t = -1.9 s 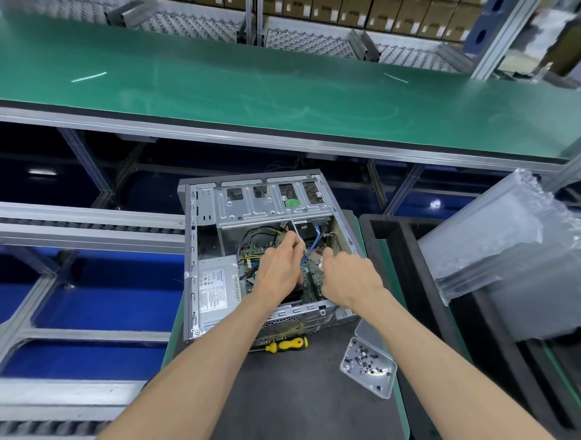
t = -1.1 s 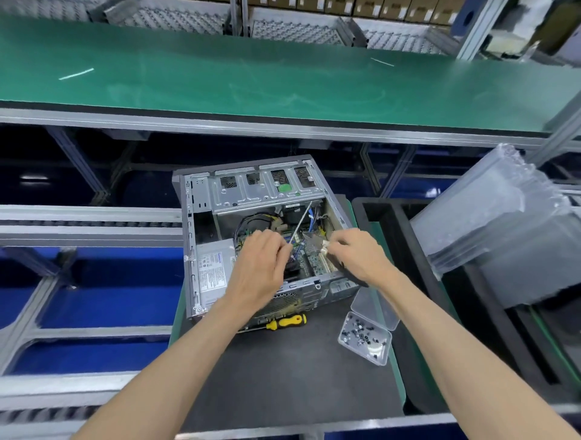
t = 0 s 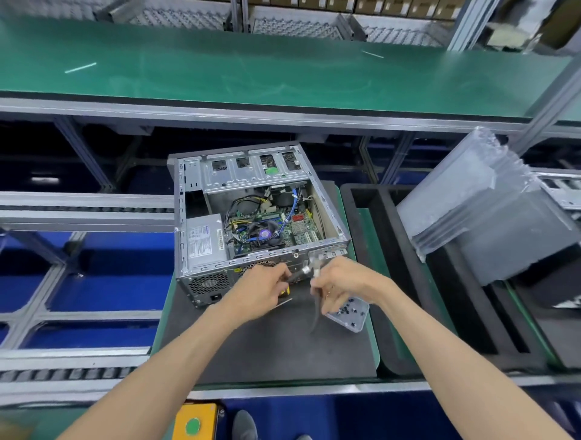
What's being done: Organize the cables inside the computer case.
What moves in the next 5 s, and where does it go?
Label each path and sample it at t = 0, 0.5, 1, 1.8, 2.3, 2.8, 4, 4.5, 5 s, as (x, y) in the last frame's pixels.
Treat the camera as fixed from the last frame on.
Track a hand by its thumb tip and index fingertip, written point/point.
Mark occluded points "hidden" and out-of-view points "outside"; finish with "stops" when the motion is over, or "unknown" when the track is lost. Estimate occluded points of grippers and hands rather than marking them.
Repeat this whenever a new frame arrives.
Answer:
black-handled cutting pliers: (313, 276) (287, 323) stops
black and yellow cable bundle: (245, 202) (245, 202) (252, 199) (255, 206) (255, 203) (260, 203) stops
left hand: (284, 282)/(287, 278) (299, 283)/(291, 284) (235, 211)/(240, 209) (254, 207)/(248, 209) (240, 207)/(241, 208) (243, 203)/(243, 208) (253, 204)/(253, 208) stops
right hand: (314, 283)/(317, 295) (311, 262)/(312, 269) (286, 207)/(276, 204) (267, 211)/(267, 208) (277, 207)/(276, 212) (278, 203)/(275, 210) (279, 206)/(281, 210) unknown

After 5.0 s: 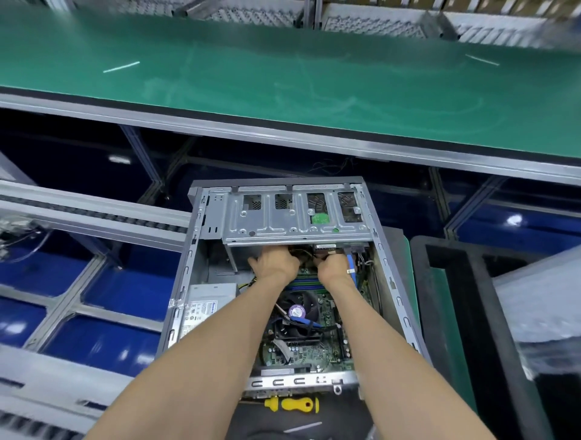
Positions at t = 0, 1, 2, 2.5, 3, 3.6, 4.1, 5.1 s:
black and yellow cable bundle: (304, 255) (294, 253) (294, 258) (279, 258) (282, 265) (292, 263) (284, 264) (297, 255)
left hand: (290, 257)/(286, 265) (283, 255)/(274, 265) (270, 283)/(265, 264) (248, 291)/(245, 284) (258, 282)/(255, 287) (288, 254)/(281, 270) (272, 267)/(273, 274) (286, 252)/(281, 255)
right hand: (322, 256)/(323, 258) (316, 267)/(316, 268) (308, 258)/(309, 264) (316, 264)/(317, 263) (314, 268)/(316, 269) (300, 266)/(298, 265) (295, 253)/(296, 260) (310, 264)/(305, 266)

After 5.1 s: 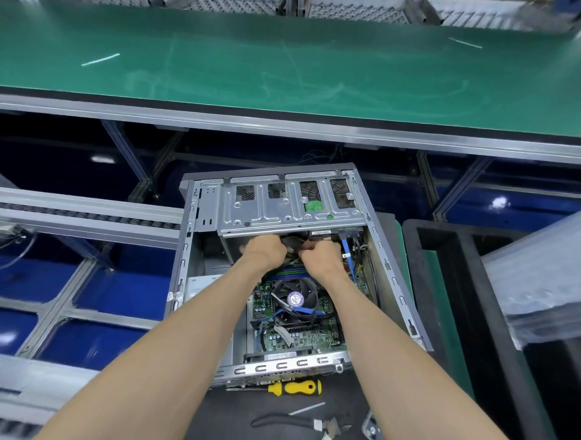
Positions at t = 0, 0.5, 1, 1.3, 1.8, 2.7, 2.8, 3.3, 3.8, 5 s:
left hand: (281, 242)/(276, 245) (277, 247)/(276, 244) (268, 254)/(272, 247) (269, 253)/(273, 249) (270, 253)/(277, 252) (274, 251)/(280, 252) (274, 251)/(278, 250) (272, 251)/(279, 253) (273, 249)/(277, 249) (284, 243)/(284, 240)

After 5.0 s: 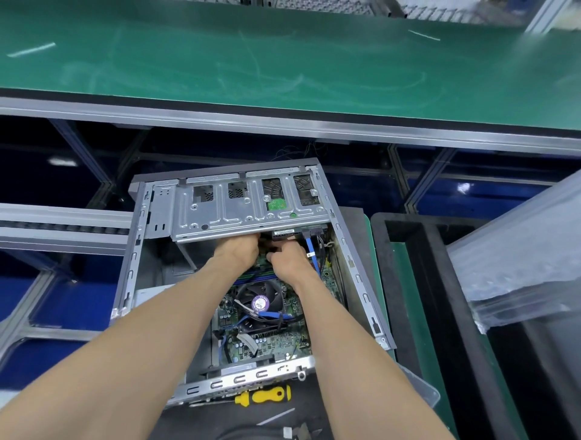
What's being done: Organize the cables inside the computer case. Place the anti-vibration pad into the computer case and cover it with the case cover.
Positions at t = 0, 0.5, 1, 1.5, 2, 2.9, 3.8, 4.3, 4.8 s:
black and yellow cable bundle: (265, 244) (263, 243) (261, 245) (241, 251) (244, 250) (238, 258) (238, 258) (238, 258) hidden
bubble wrap sheet: (517, 240) (517, 240) (517, 240) (517, 240) (517, 240) outside outside (305, 196) (217, 325)
ribbed air-column cushion pad: (529, 301) (529, 301) (529, 301) (529, 301) (529, 301) outside outside (485, 303) (357, 297)
left hand: (249, 244)/(250, 241) (252, 247)/(248, 245) (238, 261)/(244, 256) (249, 284)/(253, 284) (262, 278)/(269, 268) (535, 267)/(539, 246) (567, 237)/(566, 203) (351, 211)/(346, 195) (153, 273)/(155, 278)
right hand: (272, 254)/(270, 255) (271, 255)/(268, 256) (278, 266)/(260, 253) (266, 272)/(265, 276) (280, 288)/(275, 279) (567, 294)/outside (567, 223)/(579, 206) (318, 209)/(321, 194) (324, 256)/(307, 229)

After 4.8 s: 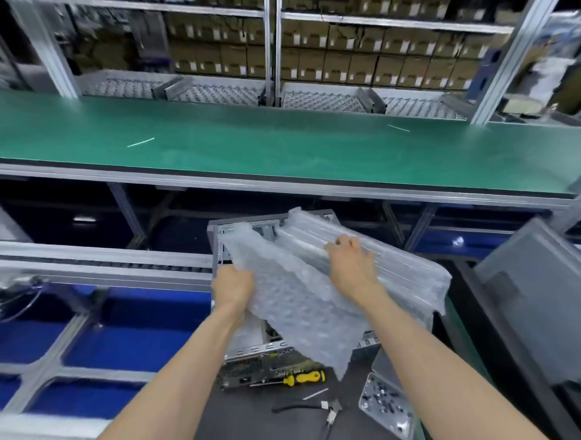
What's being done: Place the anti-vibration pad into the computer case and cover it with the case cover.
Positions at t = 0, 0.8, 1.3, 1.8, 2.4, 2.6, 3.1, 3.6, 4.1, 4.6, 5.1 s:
bubble wrap sheet: (290, 295) (290, 291) (288, 286) (238, 275) stops
ribbed air-column cushion pad: (368, 263) (378, 250) (379, 240) (363, 238) (339, 260) (323, 268) (321, 256) (314, 280) (304, 261) (287, 272) (292, 278)
left hand: (241, 275)/(246, 276) (311, 312)/(311, 290) (303, 269)/(282, 264) (279, 248)/(283, 257) (284, 272)/(277, 265) (275, 262)/(267, 254) (243, 257)/(229, 267) (251, 262)/(243, 272) (214, 277)/(231, 267) (214, 277)/(218, 252) (238, 275)/(236, 240)
right hand: (345, 266)/(332, 250) (342, 262)/(337, 242) (336, 256)/(334, 239) (331, 262)/(320, 246) (308, 257)/(312, 248) (317, 257)/(334, 233) (300, 270)/(305, 245) (324, 284)/(307, 259) (369, 258)/(365, 246) (316, 278)/(331, 285) (299, 301)/(298, 272)

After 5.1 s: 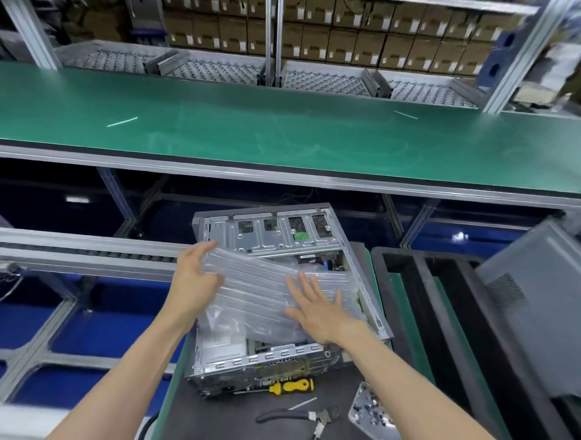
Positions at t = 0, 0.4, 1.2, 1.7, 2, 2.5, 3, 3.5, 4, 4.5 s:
ribbed air-column cushion pad: (277, 298) (289, 299) (300, 302) stops
left hand: (221, 278)/(220, 238) (242, 285)/(242, 237) (304, 285)/(297, 243) (294, 296)/(276, 263) (277, 284)/(266, 258) (282, 292)/(280, 261) (311, 312)/(301, 264) (296, 336)/(299, 266) (292, 334)/(297, 267) (309, 297)/(303, 263)
right hand: (289, 306)/(289, 274) (301, 314)/(262, 287) (306, 284)/(312, 296) (288, 267)/(294, 280) (288, 268)/(293, 280) (290, 274)/(281, 277) (300, 325)/(303, 277) (343, 325)/(311, 280) (359, 310)/(305, 277) (311, 314)/(303, 273)

